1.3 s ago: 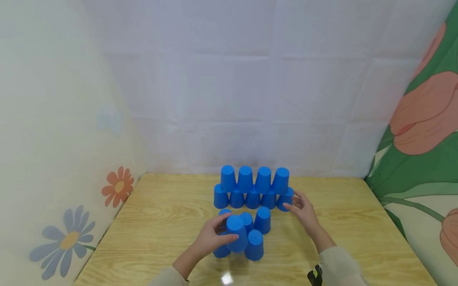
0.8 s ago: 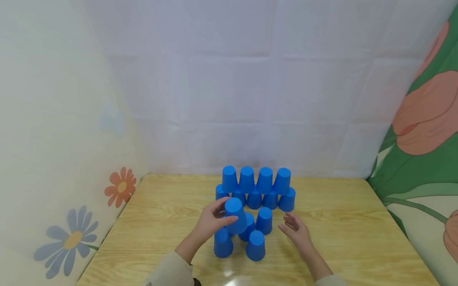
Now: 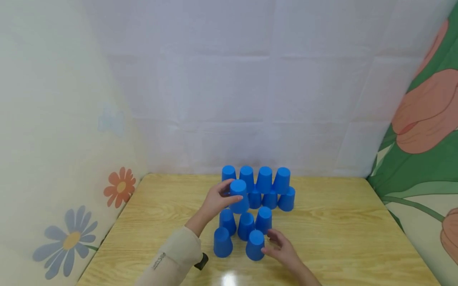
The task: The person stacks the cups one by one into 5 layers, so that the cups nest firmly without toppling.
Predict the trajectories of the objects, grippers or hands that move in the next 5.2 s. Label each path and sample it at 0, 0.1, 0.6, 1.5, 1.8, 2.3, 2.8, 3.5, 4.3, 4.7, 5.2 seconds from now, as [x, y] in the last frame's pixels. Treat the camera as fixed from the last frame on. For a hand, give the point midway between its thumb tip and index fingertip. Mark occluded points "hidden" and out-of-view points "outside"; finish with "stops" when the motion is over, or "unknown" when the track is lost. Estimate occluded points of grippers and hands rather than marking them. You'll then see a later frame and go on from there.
blue plastic cup: [239, 196] [240, 192] [247, 177] [252, 163] [254, 161] stops
left hand: [226, 186] [227, 182] [233, 168] [239, 154] [241, 153] [241, 152] [242, 152] [240, 149] [215, 170] [213, 193] [214, 207]
right hand: [250, 234] [248, 234] [242, 235] [240, 235] [240, 235] [240, 235] [240, 235] [240, 235] [240, 235] [239, 234] [241, 231]

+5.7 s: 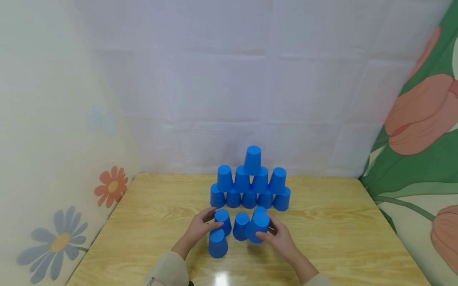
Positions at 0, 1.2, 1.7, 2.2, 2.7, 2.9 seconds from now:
blue plastic cup: [258, 228] [278, 176] [277, 165] [275, 162] stops
right hand: [244, 217] [262, 168] [262, 158] [261, 156] stops

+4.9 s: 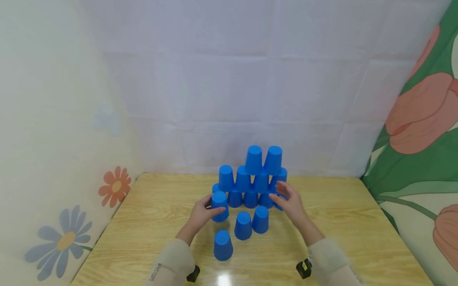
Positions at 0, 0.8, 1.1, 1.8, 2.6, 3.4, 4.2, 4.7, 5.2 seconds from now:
blue plastic cup: [220, 207] [221, 185] [224, 175] [229, 160] [232, 158] stops
blue plastic cup: [260, 219] [260, 219] [260, 220] [260, 219] [260, 219] [260, 219] [259, 216] [267, 201] [270, 181]
left hand: [208, 198] [209, 177] [211, 168] [216, 153] [220, 152] [216, 151] [204, 183] [205, 221] [209, 232]
right hand: [258, 186] [247, 209] [245, 211] [244, 212] [244, 211] [244, 211] [244, 207] [251, 193] [254, 174]

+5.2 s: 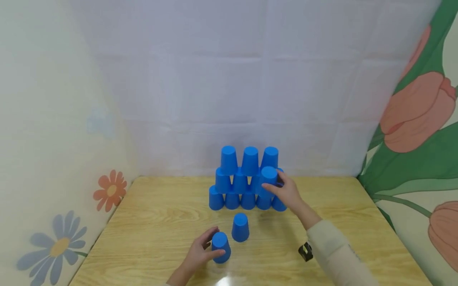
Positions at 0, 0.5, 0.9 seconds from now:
blue plastic cup: [267, 182] [268, 163] [268, 145]
right hand: [251, 175] [251, 157] [252, 142]

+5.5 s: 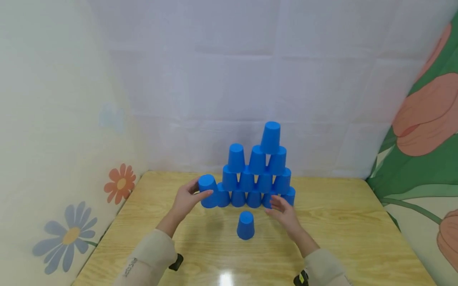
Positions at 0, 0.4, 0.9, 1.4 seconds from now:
blue plastic cup: [209, 191] [210, 176] [215, 157] [225, 145]
left hand: [195, 182] [197, 168] [201, 149] [211, 137]
right hand: [253, 201] [243, 213] [235, 218] [232, 218]

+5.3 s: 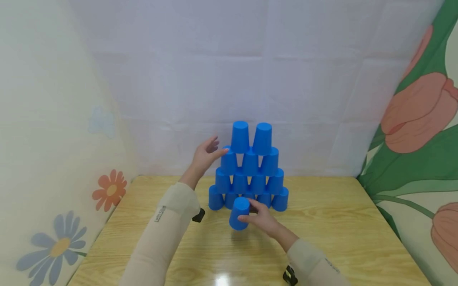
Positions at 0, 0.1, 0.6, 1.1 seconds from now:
blue plastic cup: hidden [240, 210] [244, 192] [248, 165]

